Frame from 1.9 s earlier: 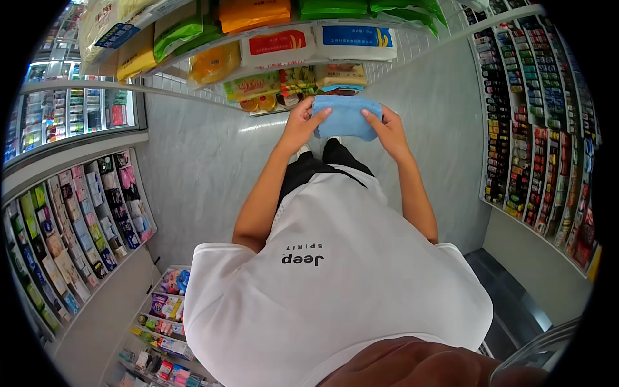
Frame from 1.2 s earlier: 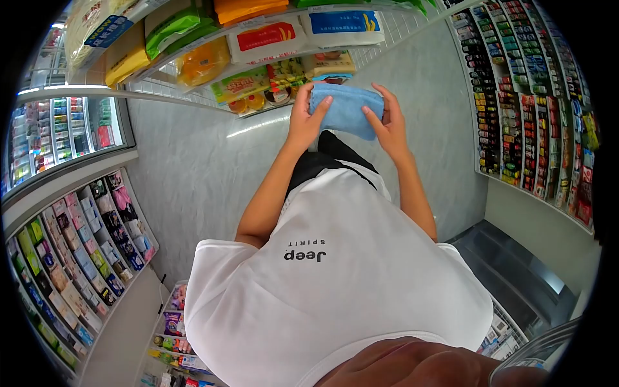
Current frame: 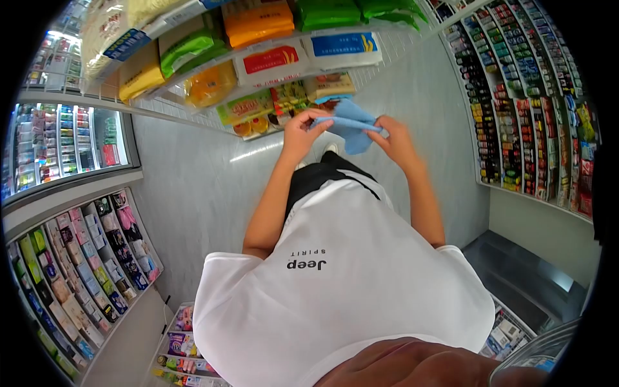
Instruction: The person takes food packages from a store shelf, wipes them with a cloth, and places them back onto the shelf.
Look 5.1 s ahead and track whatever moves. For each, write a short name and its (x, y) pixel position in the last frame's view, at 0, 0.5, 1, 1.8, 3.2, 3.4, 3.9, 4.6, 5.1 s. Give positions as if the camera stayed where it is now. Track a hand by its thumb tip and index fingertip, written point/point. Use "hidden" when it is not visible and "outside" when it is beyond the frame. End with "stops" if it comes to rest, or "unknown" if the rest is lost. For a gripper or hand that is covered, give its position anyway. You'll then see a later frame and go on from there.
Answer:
blue cleaning cloth: (350, 125) (348, 135) (383, 120) (404, 119) (414, 123) (411, 124) (403, 112) (422, 84) (426, 86)
left hand: (328, 124)/(328, 117) (329, 114)/(329, 109) (335, 78)/(339, 78) (381, 94)/(380, 88) (385, 106)/(386, 117) (391, 109)/(396, 119) (388, 109)/(387, 104) (418, 79)/(407, 54) (417, 78)/(413, 70)
right hand: (367, 132)/(376, 131) (367, 143)/(377, 137) (406, 124)/(414, 115) (431, 142)/(424, 130) (426, 103)/(406, 98) (427, 105)/(406, 102) (423, 112)/(413, 110) (446, 81)/(437, 66) (448, 87)/(438, 80)

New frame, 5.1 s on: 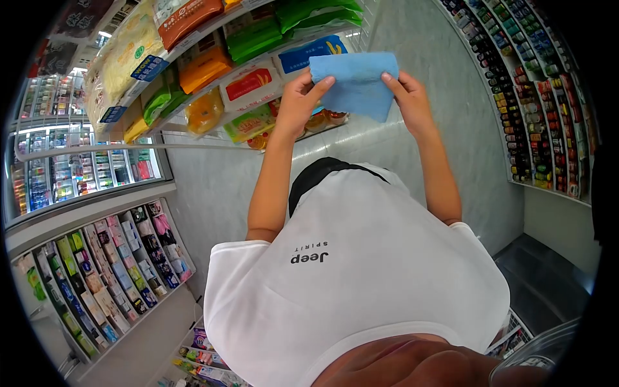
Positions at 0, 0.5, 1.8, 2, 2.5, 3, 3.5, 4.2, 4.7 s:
blue cleaning cloth: (354, 84) (377, 80) (304, 101) (312, 101) (341, 105) (339, 115) (337, 110) (297, 80) (300, 101)
green and white noodle package: (252, 37) (252, 37) (252, 37) (252, 37) (252, 37) (266, 30) (262, 32) (252, 51) (259, 62)
left hand: (331, 79)/(334, 71) (353, 67)/(352, 59) (273, 88)/(264, 80) (282, 88)/(271, 79) (263, 48)/(253, 29) (276, 41)/(264, 14) (273, 45)/(263, 19) (281, 79)/(270, 44) (256, 88)/(234, 68)
right hand: (386, 76)/(377, 72) (404, 59)/(392, 58) (320, 100)/(318, 73) (332, 96)/(324, 91) (359, 98)/(348, 94) (355, 108)/(345, 103) (354, 102)/(343, 97) (291, 45)/(276, 52) (280, 57)/(275, 61)

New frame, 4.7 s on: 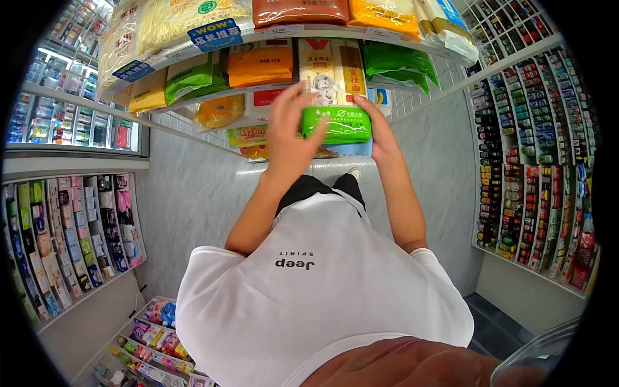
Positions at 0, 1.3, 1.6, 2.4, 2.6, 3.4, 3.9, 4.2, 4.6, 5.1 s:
blue cleaning cloth: (356, 149) (371, 199) (406, 176) (335, 162) (343, 132) (332, 76) (327, 163) (368, 140) (387, 147) (399, 118)
green and white noodle package: (334, 92) (337, 134) (335, 133) (336, 127) (337, 135) (338, 133) (337, 126) (335, 140) (339, 139) (353, 148)
left hand: (332, 125)/(317, 90) (314, 109)/(359, 108) (315, 111)/(359, 109) (310, 116)/(349, 110) (310, 116)/(345, 109) (308, 115)/(342, 107) (308, 117)/(351, 114) (306, 126)/(343, 119) (307, 126)/(340, 121) (319, 132)/(352, 129)
right hand: (357, 97)/(344, 96) (375, 155)/(356, 151) (432, 170)/(414, 159) (339, 202)/(316, 169) (336, 181)/(319, 145) (319, 102)/(311, 78) (332, 202)/(312, 178) (373, 156)/(370, 128) (397, 151)/(382, 132) (407, 135)/(392, 105)

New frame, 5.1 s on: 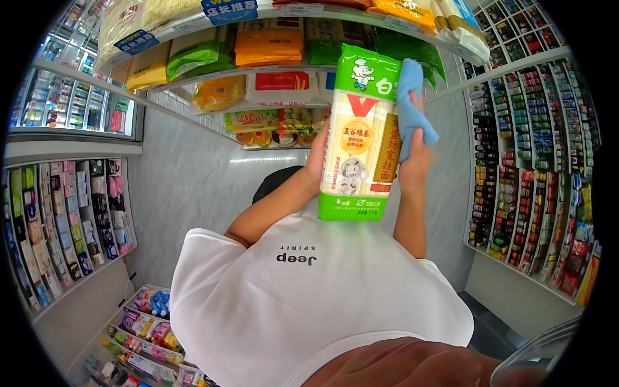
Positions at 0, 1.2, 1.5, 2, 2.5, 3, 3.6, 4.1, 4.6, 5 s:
blue cleaning cloth: (413, 108) (331, 79) (327, 159) (328, 85) (355, 121) (387, 155) (398, 114) (381, 146) (386, 145) (313, 151)
green and white noodle package: (362, 135) (349, 127) (335, 103) (346, 127) (343, 119) (340, 121) (346, 136) (354, 126) (358, 130) (359, 131)
left hand: (329, 117)/(362, 117) (314, 102)/(356, 98) (301, 89)/(342, 83) (317, 110)/(350, 106) (301, 101)/(342, 94) (303, 113)/(337, 100) (316, 125)/(348, 114) (334, 116)/(365, 112) (350, 130)/(339, 93) (302, 106)/(313, 96)
right hand: (422, 125)/(406, 95) (328, 114)/(309, 95) (336, 199)/(317, 182) (321, 125)/(310, 110) (364, 147)/(351, 119) (408, 153)/(383, 125) (420, 108)/(394, 82) (349, 164)/(378, 111) (361, 155)/(362, 112) (401, 138)/(364, 114)

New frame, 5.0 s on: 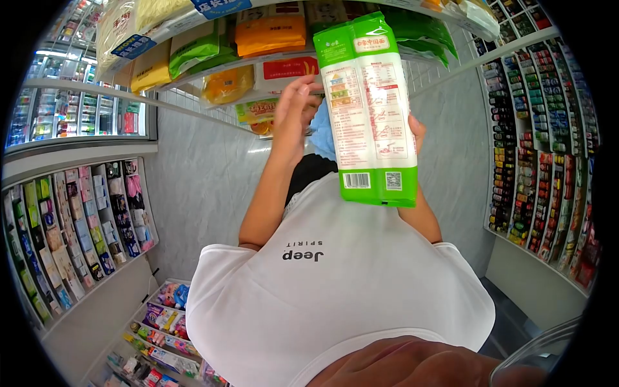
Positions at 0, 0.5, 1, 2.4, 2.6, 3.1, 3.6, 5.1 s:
blue cleaning cloth: (323, 135) (316, 159) (328, 166) (375, 61) (349, 152) (380, 132) (355, 76) (406, 139)
green and white noodle package: (369, 111) (361, 129) (363, 125) (374, 127) (361, 110) (357, 108) (367, 126) (347, 110)
left hand: (307, 90)/(319, 79) (291, 86)/(335, 74) (303, 79)/(338, 72) (331, 81)/(374, 81) (310, 68)/(357, 66) (317, 56)/(360, 55) (323, 78)/(368, 74) (303, 72)/(349, 66)
right hand: (413, 117)/(373, 94) (410, 125)/(376, 105) (408, 132)/(383, 123) (376, 105)/(350, 68) (361, 193)/(328, 168) (375, 181)/(353, 146) (359, 114)/(335, 88) (395, 136)/(384, 126)

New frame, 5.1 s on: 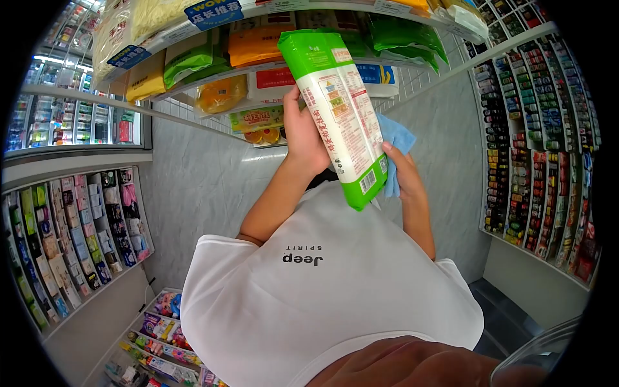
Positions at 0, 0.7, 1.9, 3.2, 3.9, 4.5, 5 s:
blue cleaning cloth: (397, 145) (389, 154) (408, 136) (380, 106) (376, 176) (385, 199) (382, 190)
green and white noodle package: (337, 118) (336, 135) (360, 94) (340, 52) (341, 38) stops
left hand: (293, 82)/(338, 75) (320, 116)/(333, 85) (344, 71)/(351, 69) (347, 93)/(337, 81) (346, 58)/(357, 68) (337, 55)/(350, 57) (335, 71)/(349, 74)
right hand: (385, 143)/(375, 133) (386, 158)/(366, 155) (397, 128)/(387, 115) (391, 83)/(369, 77) (386, 166)/(378, 164) (387, 188)/(380, 190) (381, 183)/(381, 186)

